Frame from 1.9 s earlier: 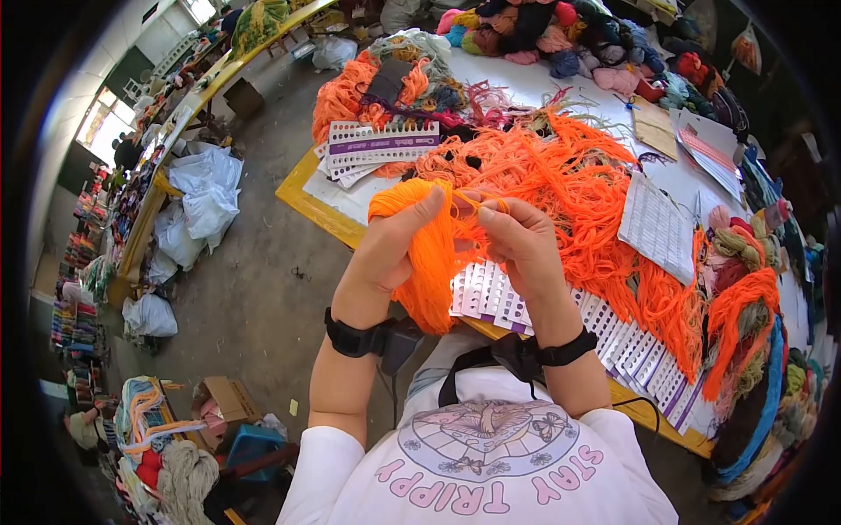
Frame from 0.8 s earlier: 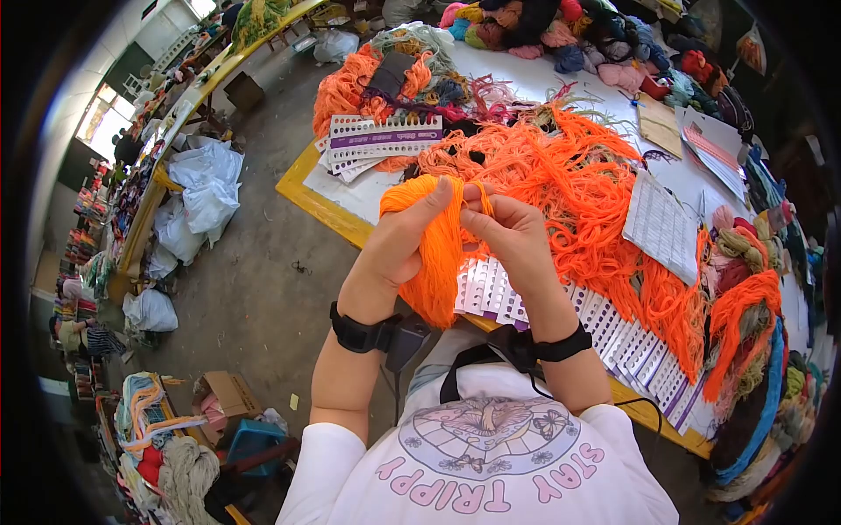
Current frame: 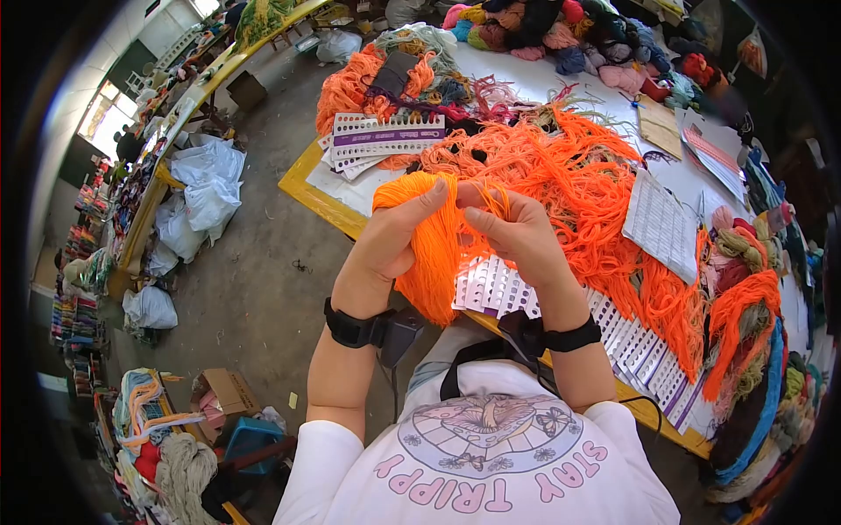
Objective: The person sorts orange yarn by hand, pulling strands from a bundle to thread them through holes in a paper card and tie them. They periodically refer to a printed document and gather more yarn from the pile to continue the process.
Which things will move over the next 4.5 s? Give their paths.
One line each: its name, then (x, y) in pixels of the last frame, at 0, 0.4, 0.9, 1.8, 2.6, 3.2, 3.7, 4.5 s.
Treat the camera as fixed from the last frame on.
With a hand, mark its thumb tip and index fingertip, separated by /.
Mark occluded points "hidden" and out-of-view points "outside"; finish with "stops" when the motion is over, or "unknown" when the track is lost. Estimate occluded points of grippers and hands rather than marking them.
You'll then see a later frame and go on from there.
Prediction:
bright orange yarn bundle: (431, 236) (428, 239) (379, 254) (418, 260) (422, 258) (422, 256) (404, 250) (428, 255)
orange yarn strands: (494, 201) (499, 204) (498, 216) (560, 282) (558, 283) (556, 281) (547, 274) (546, 270)
left hand: (440, 176)/(468, 186) (446, 189)/(462, 188) (323, 204)/(349, 186) (476, 254)/(476, 255) (468, 258)/(462, 256) (472, 255)/(475, 263) (442, 255)/(441, 254) (475, 276)/(472, 273)
right hand: (472, 211)/(460, 206) (485, 210)/(475, 211) (551, 177)/(535, 183) (489, 246)/(476, 249) (486, 257)/(487, 257) (484, 261)/(487, 259) (487, 259)/(484, 256) (479, 258)/(477, 251)

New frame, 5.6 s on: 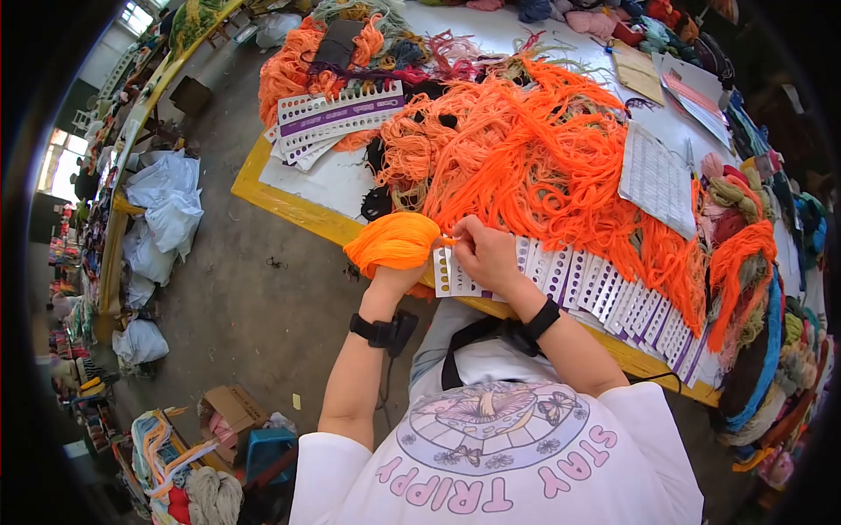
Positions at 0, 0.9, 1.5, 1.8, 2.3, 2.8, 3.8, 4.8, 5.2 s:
bright orange yarn bundle: (393, 241) (375, 223) (444, 232) (449, 235) (458, 238) (450, 237) (467, 219) (455, 224) (449, 227)
orange yarn strands: (444, 241) (433, 254) hidden hidden hidden hidden hidden hidden hidden
left hand: (435, 239)/(428, 228) (366, 158)/(419, 148) (452, 143)/(482, 144) (444, 135)/(489, 148) (460, 143)/(501, 154) (480, 161)/(488, 154) (488, 150)/(495, 145) (473, 159)/(481, 148) (470, 163)/(471, 151)
right hand: (460, 246)/(460, 234) (413, 188)/(403, 181) (538, 163)/(518, 160) (536, 163)/(517, 165) (505, 188)/(489, 181) (530, 179)/(515, 178) (514, 180)/(502, 175) (509, 181)/(494, 169) (507, 182)/(490, 177)

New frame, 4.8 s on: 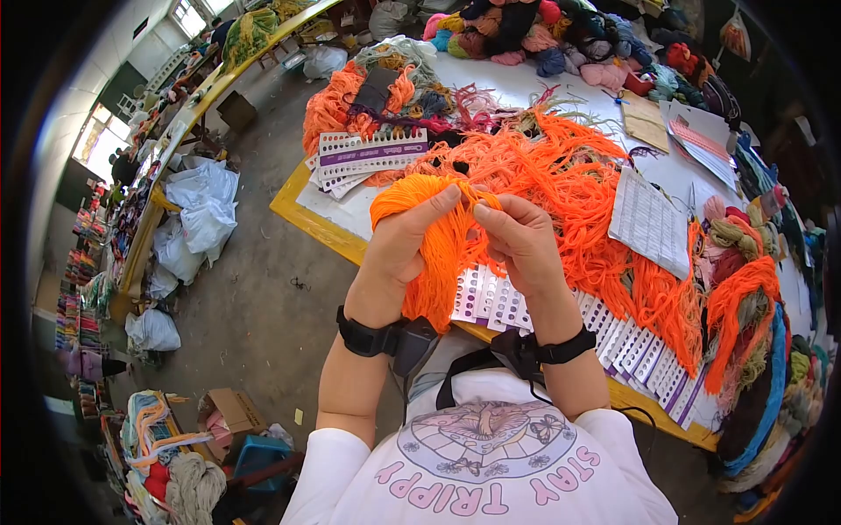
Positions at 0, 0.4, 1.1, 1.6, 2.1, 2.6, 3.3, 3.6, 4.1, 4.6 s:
bright orange yarn bundle: (439, 239) (435, 241) (386, 264) (338, 318) (417, 279) (428, 277) (428, 278) (428, 277) (409, 272) (411, 274)
orange yarn strands: (489, 201) (484, 201) (447, 240) (603, 280) (538, 273) (540, 278) (543, 278) (544, 279) (540, 279) (538, 277)
left hand: (453, 191)/(464, 185) (451, 194)/(455, 186) (334, 203)/(368, 185) (236, 308)/(245, 299) (473, 269)/(477, 273) (465, 274)/(460, 269) (471, 272)/(473, 278) (471, 271)/(473, 281) (442, 265)/(443, 270) (443, 259)/(451, 269)
right hand: (483, 210)/(474, 201) (481, 211)/(471, 207) (486, 235)/(480, 254) (777, 233)/(775, 232) (494, 257)/(473, 267) (484, 274)/(489, 276) (483, 272)/(486, 273) (483, 270)/(487, 274) (487, 272)/(484, 272) (479, 280)/(483, 272)

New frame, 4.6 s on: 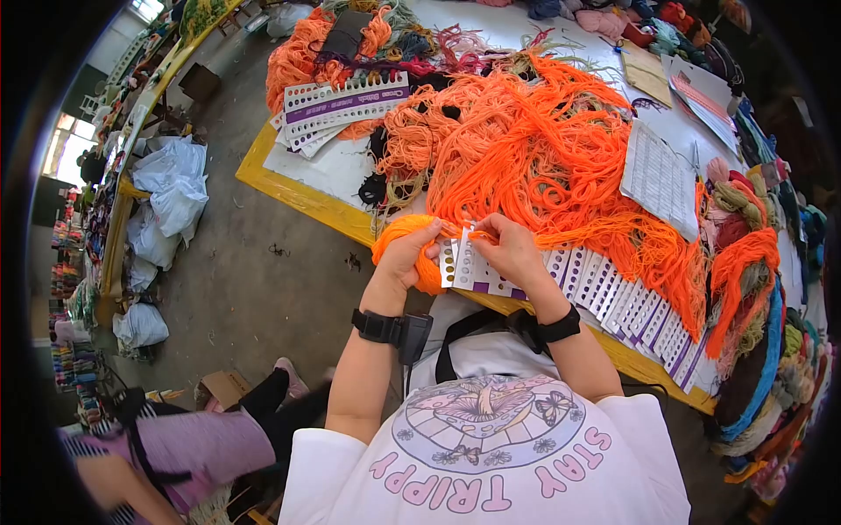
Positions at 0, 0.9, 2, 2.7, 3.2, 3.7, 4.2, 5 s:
bright orange yarn bundle: (401, 239) (370, 237) (368, 227) (408, 213) (438, 215) (442, 213) (443, 207) (447, 207)
orange yarn strands: (549, 239) (419, 216) (423, 232) (320, 182) stops
white and purple punched card: (473, 262) (474, 266) (473, 271) (490, 278) stops
left hand: (437, 219)/(447, 230) (354, 182)/(361, 180) (401, 209)/(396, 203) (424, 138)/(471, 131) (427, 119)/(484, 130) (470, 136)/(491, 129) (465, 133)/(484, 131) (454, 120)/(489, 128)
right hand: (480, 241)/(483, 231) (480, 226)/(479, 222) (461, 239)/(466, 218) (469, 167)/(461, 166) (515, 155)/(504, 163) (504, 162)/(495, 158) (498, 166)/(494, 159) (501, 153)/(489, 152)

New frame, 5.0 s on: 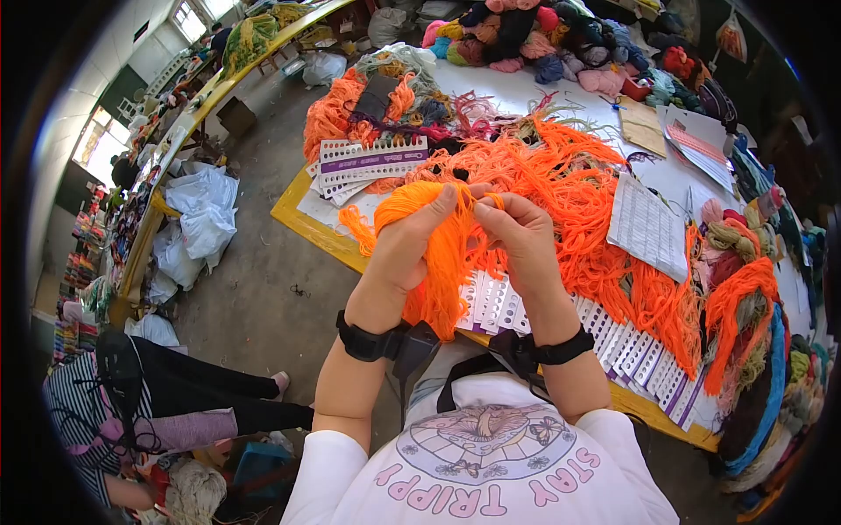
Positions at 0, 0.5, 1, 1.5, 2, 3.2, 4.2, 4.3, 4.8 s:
bright orange yarn bundle: (442, 244) (440, 246) (437, 250) (440, 250) (438, 251) (350, 315) (423, 277) stops
orange yarn strands: (494, 201) (493, 203) (492, 205) (491, 208) (491, 212) (612, 291) (566, 296) stops
left hand: (446, 182)/(475, 187) (444, 186)/(469, 187) (448, 193)/(467, 195) (452, 192)/(471, 198) (455, 194)/(473, 199) (230, 303)/(239, 293) (477, 268)/(478, 269) (474, 273)/(474, 276) (472, 271)/(474, 280)
right hand: (483, 206)/(475, 205) (476, 211)/(470, 201) (484, 217)/(477, 213) (483, 215)/(475, 216) (472, 211)/(464, 206) (742, 268)/(745, 272) (489, 273)/(488, 270) stops

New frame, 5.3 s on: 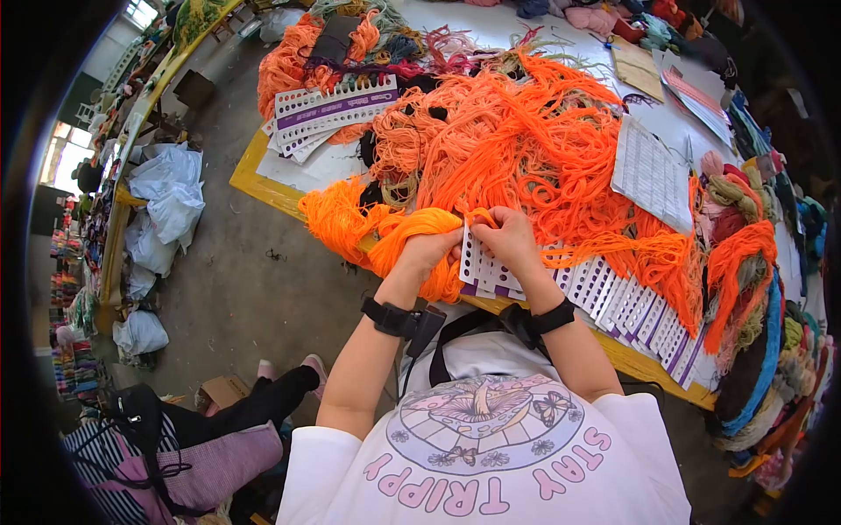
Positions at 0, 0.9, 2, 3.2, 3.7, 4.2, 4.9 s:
bright orange yarn bundle: (397, 234) (383, 229) (381, 225) (394, 226) (331, 244) (293, 299) (416, 223)
orange yarn strands: (562, 253) (554, 244) (560, 240) (446, 228) (410, 236) (417, 145) (449, 104)
left hand: (466, 226)/(469, 236) (432, 215)/(437, 220) (444, 214)/(453, 222) (441, 227)/(434, 217) (338, 219)/(347, 215) (261, 277)/(269, 266) (422, 160)/(464, 156)
right hand: (478, 225)/(480, 227) (483, 220)/(478, 226) (477, 228)/(481, 222) (470, 230)/(471, 221) (458, 280)/(440, 262) (480, 86)/(482, 84) (466, 184)/(456, 182)

